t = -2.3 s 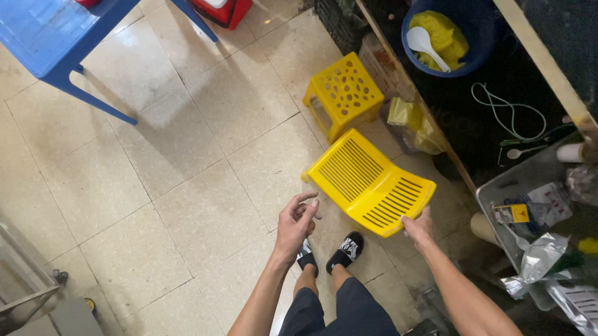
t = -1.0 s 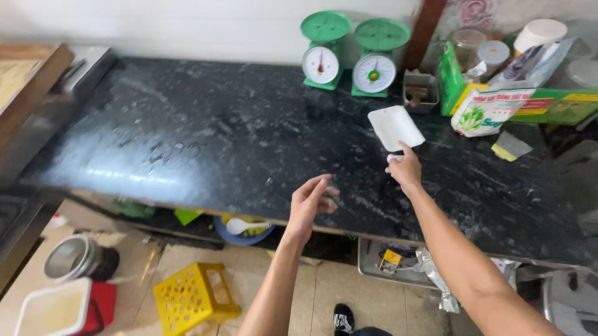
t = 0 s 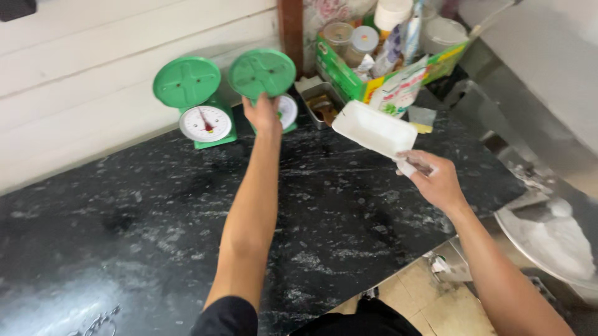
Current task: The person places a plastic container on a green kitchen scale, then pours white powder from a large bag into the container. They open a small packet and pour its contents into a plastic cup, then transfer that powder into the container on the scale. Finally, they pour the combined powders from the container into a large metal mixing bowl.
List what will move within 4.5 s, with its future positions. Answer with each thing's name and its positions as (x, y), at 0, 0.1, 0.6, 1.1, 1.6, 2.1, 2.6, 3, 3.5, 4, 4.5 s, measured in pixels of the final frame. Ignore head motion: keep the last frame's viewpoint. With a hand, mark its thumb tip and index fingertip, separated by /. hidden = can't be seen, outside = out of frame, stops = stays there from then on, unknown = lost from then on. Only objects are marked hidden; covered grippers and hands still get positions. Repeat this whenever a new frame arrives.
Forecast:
white foam tray: (375, 130) (357, 115) (319, 131) (321, 142) (317, 150) stops
green kitchen scale with green dial centre: (269, 93) (274, 102) (330, 170) (334, 175) (323, 183) stops
white and purple salt bag: (389, 51) (389, 51) (389, 51) (389, 51) (389, 51) (389, 51) (390, 58) (382, 51) (413, 96) (393, 101) (343, 94)
left hand: (264, 92)/(248, 82) (271, 105)/(255, 96) (314, 167)/(297, 158) (322, 182)/(299, 172) (329, 224)/(335, 222) (350, 221)/(358, 220) (382, 154)/(387, 158) (394, 132)/(389, 132) (442, 122)/(398, 108) (435, 137)/(406, 130) (335, 222)/(320, 213)
right hand: (404, 166)/(399, 154) (389, 152)/(384, 142) (363, 142)/(352, 137) (361, 132)/(349, 127) (385, 166)/(375, 161) (409, 177)/(399, 170) (402, 41)/(408, 38) (395, 23)/(391, 27) (428, 55)/(428, 67) (425, 116)/(386, 115) (391, 69)/(369, 74)

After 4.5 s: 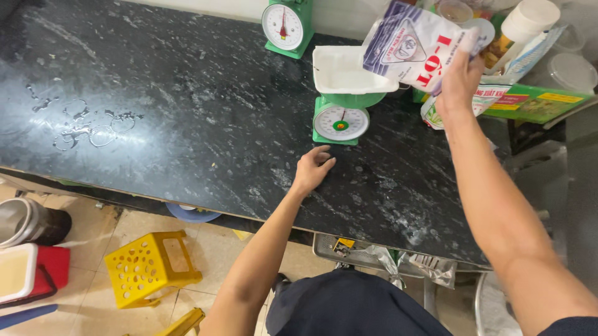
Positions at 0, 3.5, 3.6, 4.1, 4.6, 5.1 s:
left hand: (333, 160)/(327, 147) (328, 159)/(315, 130) stops
right hand: (473, 36)/(452, 37) (464, 12)/(463, 18) (464, 12)/(464, 17) (464, 16)/(464, 23) (467, 18)/(466, 25) (470, 21)/(473, 25)

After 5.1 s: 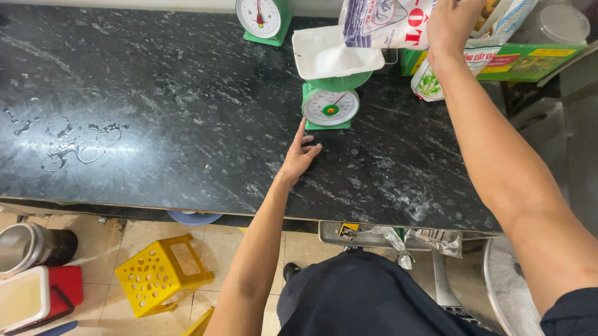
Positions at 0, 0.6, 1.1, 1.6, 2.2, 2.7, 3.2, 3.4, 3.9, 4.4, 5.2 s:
white and purple salt bag: (392, 21) (393, 20) (400, 24) (419, 34) outside outside outside hidden hidden hidden outside
blue-striped powder bag: (512, 20) (512, 20) (512, 20) (512, 20) (512, 20) (512, 20) (512, 20) (512, 20) outside outside (423, 47)
left hand: (320, 147)/(303, 118) (320, 148)/(303, 118) (322, 151)/(304, 124) (389, 25)/(383, 30) outside outside outside outside outside outside (298, 62)/(300, 67)
right hand: outside outside (458, 1)/(438, 14) (452, 48)/(433, 41) (565, 25)/(545, 24) (546, 47)/(529, 45) (544, 52)/(527, 50) (543, 55)/(525, 52) (541, 50)/(526, 48) outside (461, 65)/(422, 57)

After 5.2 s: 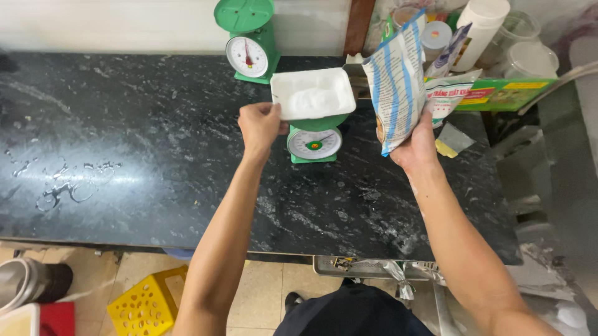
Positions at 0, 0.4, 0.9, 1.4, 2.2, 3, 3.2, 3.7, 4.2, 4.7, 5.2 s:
blue-striped powder bag: (396, 84) (388, 83) (383, 78) (378, 72) (375, 65) (375, 56) (378, 54) (375, 54) (372, 53) (360, 53) (363, 51)
left hand: (276, 105)/(279, 108) (276, 104)/(278, 105) (273, 100)/(275, 104) (265, 92)/(265, 93) (317, 73)/(316, 66) (315, 70)/(313, 63) (319, 69)/(316, 60) (320, 70)/(321, 59) (318, 68)/(317, 59) (311, 70)/(311, 65) (309, 60)/(305, 53)
right hand: (432, 101)/(395, 95) (435, 97)/(406, 90) (437, 88)/(411, 83) (435, 72)/(408, 72) (426, 47)/(419, 42) (425, 36)/(421, 28) (430, 31)/(424, 27) (426, 26)/(422, 31) (421, 25)/(419, 30) (406, 23)/(406, 27) (413, 25)/(412, 30)

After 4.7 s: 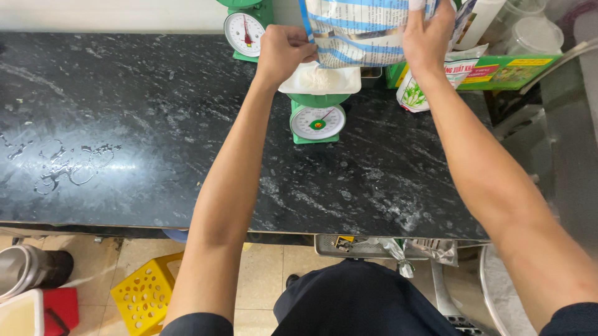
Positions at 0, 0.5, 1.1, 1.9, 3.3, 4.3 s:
blue-striped powder bag: (366, 28) (368, 26) (376, 28) (377, 30) (389, 38) (391, 41)
left hand: (314, 46)/(315, 41) (313, 36)/(309, 29) (319, 34)/(318, 30) (322, 38)/(319, 33) (332, 32)/(329, 25) (332, 38)/(330, 33)
right hand: outside/(414, 1) outside/(419, 5) (432, 2)/(433, 1) (435, 4)/(435, 2) (448, 22)/(431, 21) (449, 30)/(431, 28)

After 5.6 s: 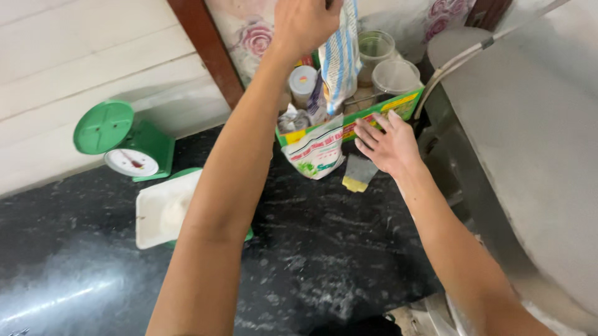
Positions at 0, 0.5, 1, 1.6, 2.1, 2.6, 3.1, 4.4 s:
blue-striped powder bag: hidden (352, 96) (364, 86) stops
clear plastic cup of beige powder: hidden (279, 93) (279, 93) (272, 99) (254, 109) (264, 261) (257, 263) (261, 260)
clear round cup lid: hidden (275, 84) (275, 84) (268, 85) (251, 88) (259, 261) (303, 255) (305, 253)
small crumpled foil packet: (293, 119) (293, 119) (293, 119) (293, 119) (293, 119) (293, 119) (293, 119) (284, 96)
right hand: (390, 112)/(371, 113) (383, 105)/(371, 107) (303, 59)/(298, 60) (273, 105)/(269, 80) (263, 117)/(252, 78) (258, 277)/(243, 244) (288, 234)/(291, 205) (307, 63)/(309, 64)

